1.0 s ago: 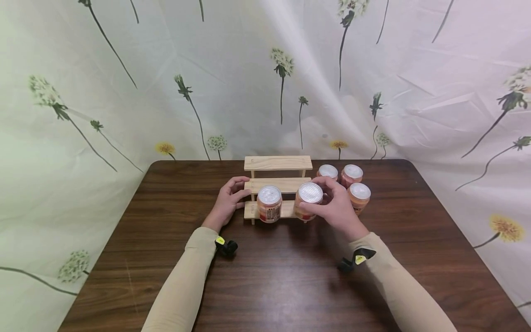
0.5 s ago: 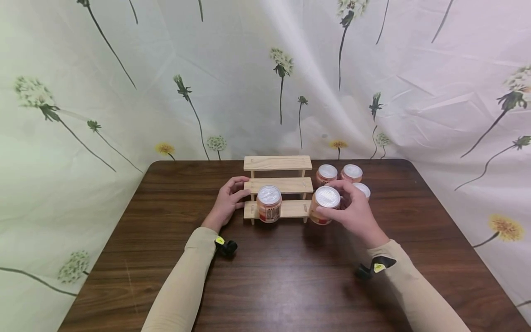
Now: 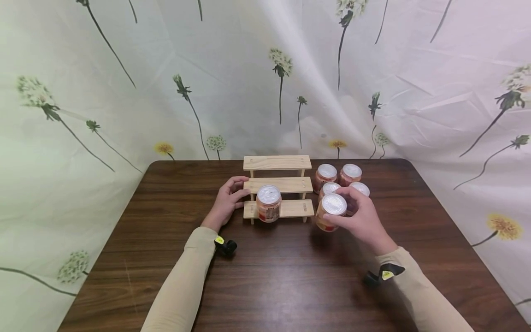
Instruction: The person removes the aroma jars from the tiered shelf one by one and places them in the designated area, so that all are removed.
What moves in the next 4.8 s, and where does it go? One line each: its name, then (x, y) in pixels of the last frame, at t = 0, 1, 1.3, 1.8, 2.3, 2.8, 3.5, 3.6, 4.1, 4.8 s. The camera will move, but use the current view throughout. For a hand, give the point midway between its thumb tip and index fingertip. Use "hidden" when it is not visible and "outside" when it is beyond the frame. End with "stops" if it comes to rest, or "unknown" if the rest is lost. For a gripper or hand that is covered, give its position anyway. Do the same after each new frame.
orange aroma jar with silver lid: (331, 212) (331, 225) (333, 224) stops
right hand: (318, 206) (318, 218) (320, 217) (326, 218) (326, 218) (325, 207) (283, 199) (275, 199) (257, 197) (253, 197)

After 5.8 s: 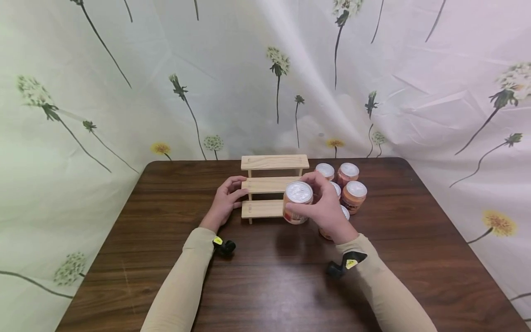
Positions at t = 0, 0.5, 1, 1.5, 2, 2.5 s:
orange aroma jar with silver lid: (297, 203) (333, 195) (359, 198) (371, 202) (367, 213) (362, 219)
right hand: (282, 194) (317, 187) (346, 190) (361, 194) (356, 204) (350, 210)

